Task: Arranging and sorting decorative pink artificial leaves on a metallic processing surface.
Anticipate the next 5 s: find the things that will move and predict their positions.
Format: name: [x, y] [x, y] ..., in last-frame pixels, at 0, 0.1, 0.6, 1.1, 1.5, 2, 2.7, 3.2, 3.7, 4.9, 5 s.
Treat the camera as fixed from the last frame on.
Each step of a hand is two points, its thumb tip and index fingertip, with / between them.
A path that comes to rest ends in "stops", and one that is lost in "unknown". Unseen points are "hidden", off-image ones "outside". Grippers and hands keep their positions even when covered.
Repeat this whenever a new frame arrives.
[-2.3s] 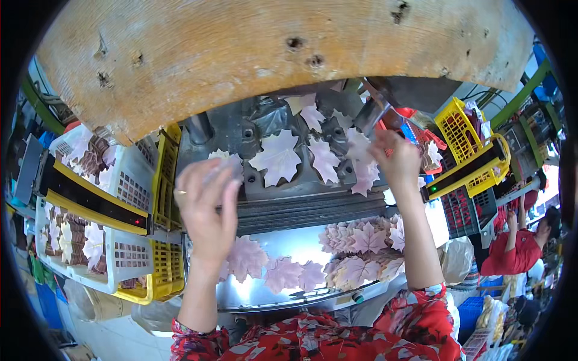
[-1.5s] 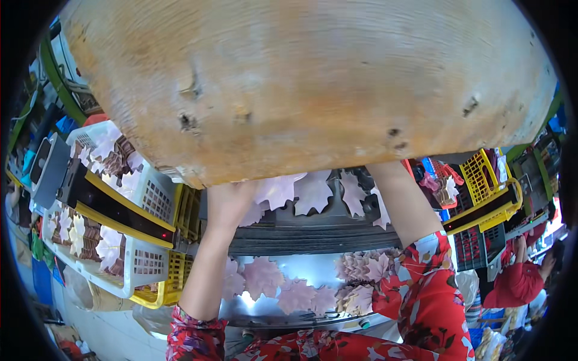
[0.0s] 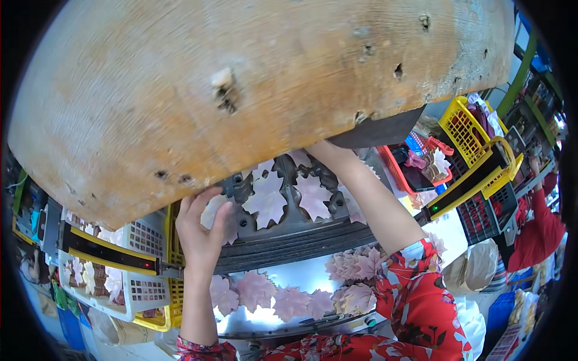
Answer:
pink maple leaf branch: hidden hidden hidden [276, 154] [283, 298] [274, 320] [274, 320] [274, 320] [280, 318] [414, 275] [409, 271]
left hand: [226, 208]/[216, 193] [222, 216]/[214, 202] [203, 153]/[231, 140] [230, 127]/[245, 124] [275, 298]/[288, 283] [258, 329]/[255, 326] [256, 348]/[249, 353] [254, 349]/[247, 354] [258, 331]/[256, 324] [376, 302]/[379, 292] [375, 294]/[376, 284]
right hand: [300, 120]/[298, 106] [293, 121]/[291, 107] [295, 121]/[290, 104] [295, 106]/[283, 103] [333, 316]/[328, 309] [335, 231]/[327, 205] [374, 320]/[379, 323] [373, 325]/[379, 327] [319, 348]/[314, 341] [459, 270]/[457, 260] [452, 265]/[448, 256]

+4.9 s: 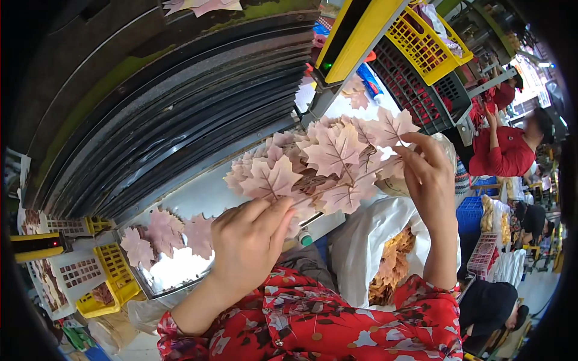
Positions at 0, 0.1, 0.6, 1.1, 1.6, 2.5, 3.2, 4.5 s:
pink maple leaf branch: [332, 171] [329, 169] [315, 171] [273, 188] stops
small pink leaves: hidden hidden hidden [230, 225] [224, 227] [211, 206] [219, 205] [168, 66]
pink maple leaf: [201, 235] [201, 235] [201, 235] [201, 235] [201, 236] [193, 239] [199, 222] [152, 101]
left hand: [290, 217]/[287, 202] [290, 206]/[286, 191] [277, 196]/[275, 172] [194, 251]/[187, 246] [193, 245]/[185, 240] [188, 241]/[181, 227] [200, 234]/[192, 229] [152, 89]/[138, 90]
right hand: [409, 165]/[401, 149] [398, 159]/[389, 146] [369, 157]/[362, 138] [283, 243]/[282, 229] [232, 213]/[226, 206] [209, 207]/[208, 200] [210, 214]/[208, 201] [168, 46]/[171, 34]

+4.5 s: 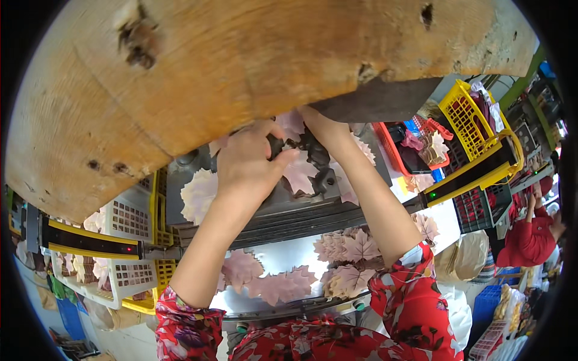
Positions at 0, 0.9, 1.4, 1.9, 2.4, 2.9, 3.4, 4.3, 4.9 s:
stack of large pink leaves: [201, 194] [213, 193] [235, 196] [239, 197] [241, 197] [247, 200] [231, 202] [217, 197] [197, 194]
left hand: [290, 153]/[274, 146] [209, 184]/[201, 171] [213, 162]/[211, 155] [219, 166]/[213, 158] [222, 160]/[210, 144] [231, 173]/[225, 161] [216, 164]/[212, 157] [205, 159]/[197, 152] [264, 201]/[259, 180]
right hand: [297, 105]/[299, 93] [294, 91]/[299, 71] [243, 143]/[248, 113] [283, 87]/[290, 71] [290, 100]/[296, 83] [283, 110]/[290, 91] [282, 107]/[288, 87] [261, 159]/[262, 126] [326, 188]/[317, 159]

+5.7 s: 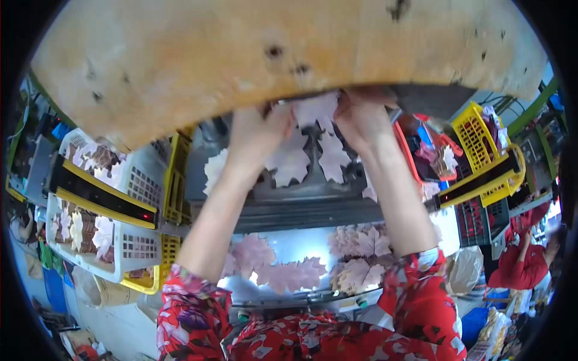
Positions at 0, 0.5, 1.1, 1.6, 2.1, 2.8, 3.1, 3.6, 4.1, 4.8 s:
pink maple leaf branch: [316, 108] [359, 162] [276, 274] [276, 274] [281, 272] [401, 257] [392, 255] [372, 258] stops
small pink leaves: hidden hidden hidden hidden hidden hidden hidden [306, 274] [290, 275] [291, 292]
pink maple leaf: hidden hidden hidden hidden hidden hidden hidden [280, 282] [280, 276] [278, 268]
left hand: [288, 106]/[297, 112] [242, 92]/[301, 84] [236, 319]/[229, 321] [233, 319]/[226, 321] [246, 284]/[243, 278] [371, 268]/[375, 260] [358, 271]/[360, 255] [273, 282]/[271, 270] [288, 284]/[270, 271] [272, 266]/[268, 263]
right hand: [320, 88]/[311, 74] [355, 184]/[334, 191] [364, 303]/[366, 307] [362, 303]/[363, 308] [324, 304]/[332, 296] [436, 254]/[437, 244] [434, 252]/[439, 239] [317, 294]/[322, 282] [297, 288]/[295, 274] [301, 290]/[302, 279]

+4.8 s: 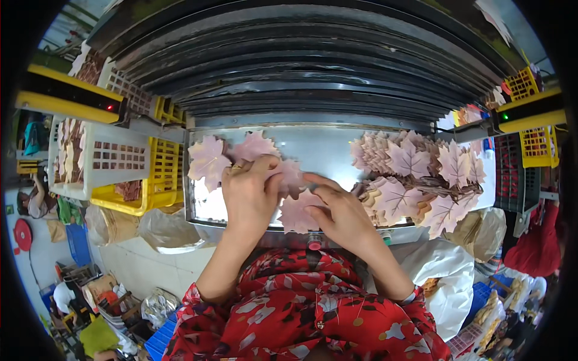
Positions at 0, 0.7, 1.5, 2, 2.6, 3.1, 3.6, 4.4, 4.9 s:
stack of large pink leaves: [213, 46] [213, 46] [213, 46] [213, 46] [220, 57] [224, 64] [243, 51] [266, 67] [267, 67]
small pink leaves: [300, 212] [293, 165] [385, 99] hidden hidden hidden hidden hidden hidden
pink maple leaf: [287, 178] [276, 177] [301, 115] [354, 14] stops
left hand: [280, 175]/[274, 170] [260, 183]/[261, 169] [279, 112]/[279, 110] [329, 13]/[324, 8] outside [221, 45]/[213, 34] [225, 16]/[225, 15] [239, 27]/[237, 24] [249, 25]/[243, 17]
right hand: [313, 211]/[315, 196] [293, 164]/[296, 154] [394, 101]/[399, 89] outside outside outside outside outside outside

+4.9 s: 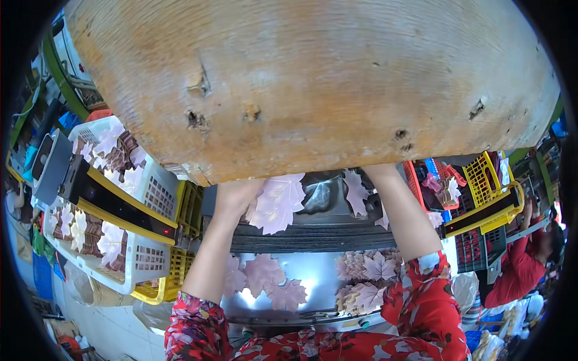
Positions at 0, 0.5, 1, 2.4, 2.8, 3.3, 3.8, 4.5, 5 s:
stack of large pink leaves: [277, 200] [256, 205] [236, 190] [236, 190] [236, 190] [236, 190] [236, 190] [236, 190] hidden
large pink maple leaf: hidden [303, 179] [318, 179] [326, 187] [326, 187] [326, 187] [326, 187] [326, 187] hidden
left hand: [269, 165]/[264, 155] [260, 155]/[256, 163] [287, 184]/[289, 170] [329, 193]/[331, 184] [339, 184]/[339, 183] [297, 208]/[302, 199] [290, 122]/[320, 121] [308, 140]/[308, 134] [271, 147]/[337, 146]
right hand: [330, 122]/[336, 109] [313, 165]/[323, 159] [364, 196]/[368, 170] [375, 207]/[375, 176] [356, 191]/[360, 175] [362, 194]/[374, 168] [356, 192]/[358, 173] [354, 120]/[349, 115] [359, 254]/[354, 256]

